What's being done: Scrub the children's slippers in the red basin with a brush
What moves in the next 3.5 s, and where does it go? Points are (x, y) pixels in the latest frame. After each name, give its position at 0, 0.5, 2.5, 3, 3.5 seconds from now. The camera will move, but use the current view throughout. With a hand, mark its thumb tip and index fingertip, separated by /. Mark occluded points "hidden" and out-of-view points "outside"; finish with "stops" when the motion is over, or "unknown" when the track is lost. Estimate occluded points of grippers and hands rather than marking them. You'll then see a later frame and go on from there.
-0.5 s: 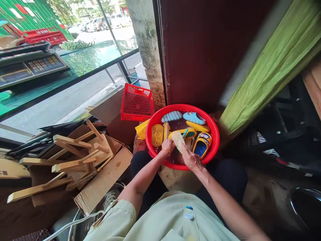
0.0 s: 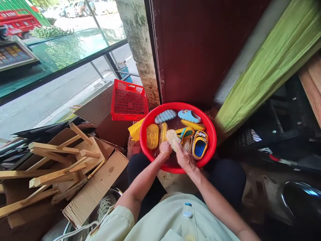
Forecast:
scrub brush with blue handle: (175, 142) (186, 138) (188, 132) (186, 133) (174, 143)
yellow slipper with teal trim: (184, 134) (177, 136) (173, 136) (176, 135) (179, 135)
left hand: (175, 143)/(173, 145) (175, 142)/(173, 147) (173, 134)/(171, 133) unknown
right hand: (181, 152)/(179, 143) (190, 148)/(190, 138) (188, 141)/(188, 133) (188, 143)/(185, 135) (179, 153)/(174, 143)

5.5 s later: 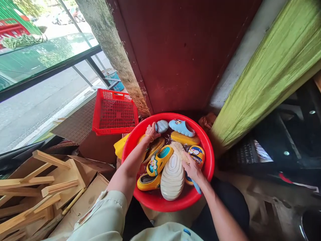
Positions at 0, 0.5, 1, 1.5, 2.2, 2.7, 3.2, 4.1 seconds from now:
scrub brush with blue handle: (184, 157) (184, 157) (185, 156) (173, 151) (163, 176) (168, 171) (161, 164) (176, 178)
light blue cartoon slipper: (160, 127) (157, 139) (150, 162) (152, 166) (146, 161) (141, 158) (146, 156) (137, 161)

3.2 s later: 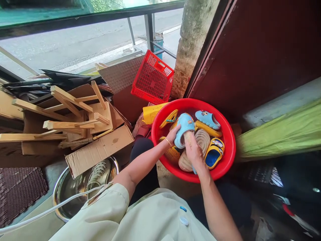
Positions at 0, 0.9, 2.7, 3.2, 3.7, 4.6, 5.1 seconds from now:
scrub brush with blue handle: (190, 142) (199, 158) (193, 147) (197, 159) (202, 163) (199, 137) (209, 135)
light blue cartoon slipper: (184, 129) (179, 128) hidden (188, 128) (176, 126) (166, 125) (166, 125)
right hand: (186, 142)/(188, 132) (200, 170)/(202, 159) (190, 150)/(194, 140) (197, 169)/(201, 158) (202, 170)/(206, 160) (201, 154)/(208, 142) (207, 150)/(218, 140)

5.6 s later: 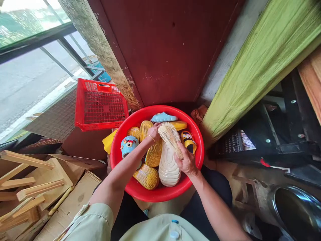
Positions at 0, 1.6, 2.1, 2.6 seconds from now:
scrub brush with blue handle: (171, 139) hidden (163, 171) (156, 152)
yellow cartoon slipper: (178, 125) (161, 145) (160, 146) (156, 144)
left hand: (162, 131)/(164, 125) (132, 138)/(137, 140) (138, 142)/(148, 141) (135, 139)/(151, 139)

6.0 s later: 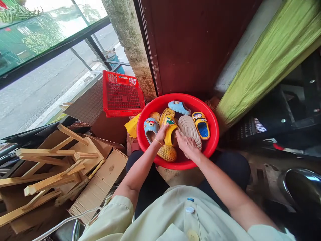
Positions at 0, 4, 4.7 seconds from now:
scrub brush with blue handle: (180, 136) (195, 137) hidden
light blue cartoon slipper: (179, 107) (171, 131) (175, 131)
yellow cartoon slipper: (171, 131) (165, 125) (165, 125)
left hand: (169, 122)/(171, 122) (172, 135)/(170, 132) (176, 139)/(172, 129)
right hand: (179, 139)/(176, 132) (195, 139)/(197, 128) unknown

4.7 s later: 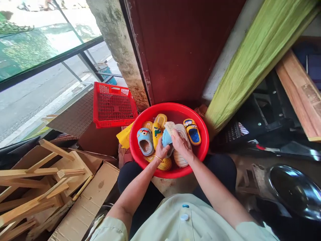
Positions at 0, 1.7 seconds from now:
left hand: (168, 146)/(164, 136) (164, 140)/(163, 139)

